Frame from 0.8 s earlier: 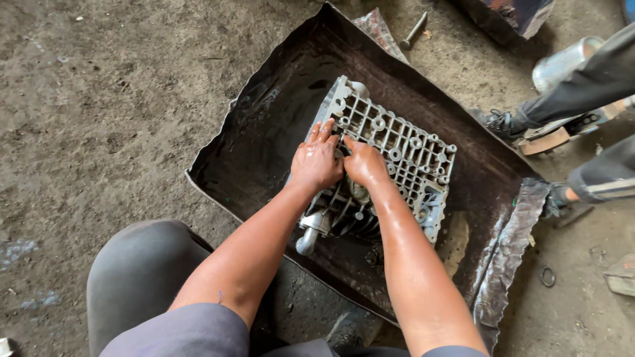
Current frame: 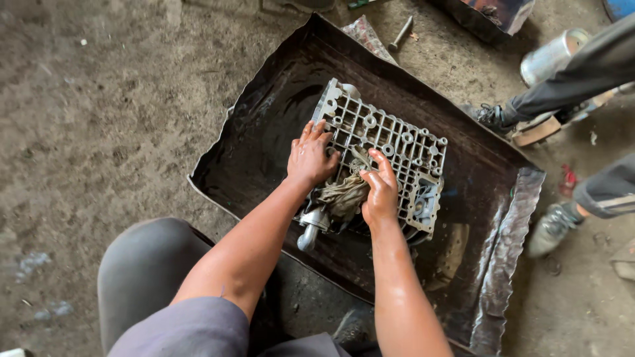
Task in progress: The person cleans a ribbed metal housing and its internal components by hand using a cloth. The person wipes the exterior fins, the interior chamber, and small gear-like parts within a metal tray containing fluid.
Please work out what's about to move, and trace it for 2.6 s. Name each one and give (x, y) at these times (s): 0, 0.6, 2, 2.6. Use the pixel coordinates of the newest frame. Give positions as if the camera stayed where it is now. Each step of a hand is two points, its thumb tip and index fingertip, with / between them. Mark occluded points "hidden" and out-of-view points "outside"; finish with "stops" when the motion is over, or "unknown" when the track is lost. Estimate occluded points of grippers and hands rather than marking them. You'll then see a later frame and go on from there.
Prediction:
left hand: (336, 153)/(329, 135) (339, 147)/(345, 133) (344, 162)/(342, 144) (340, 162)/(341, 149)
right hand: (367, 173)/(370, 154) (405, 183)/(411, 173) (397, 185)/(408, 179) (394, 187)/(406, 181)

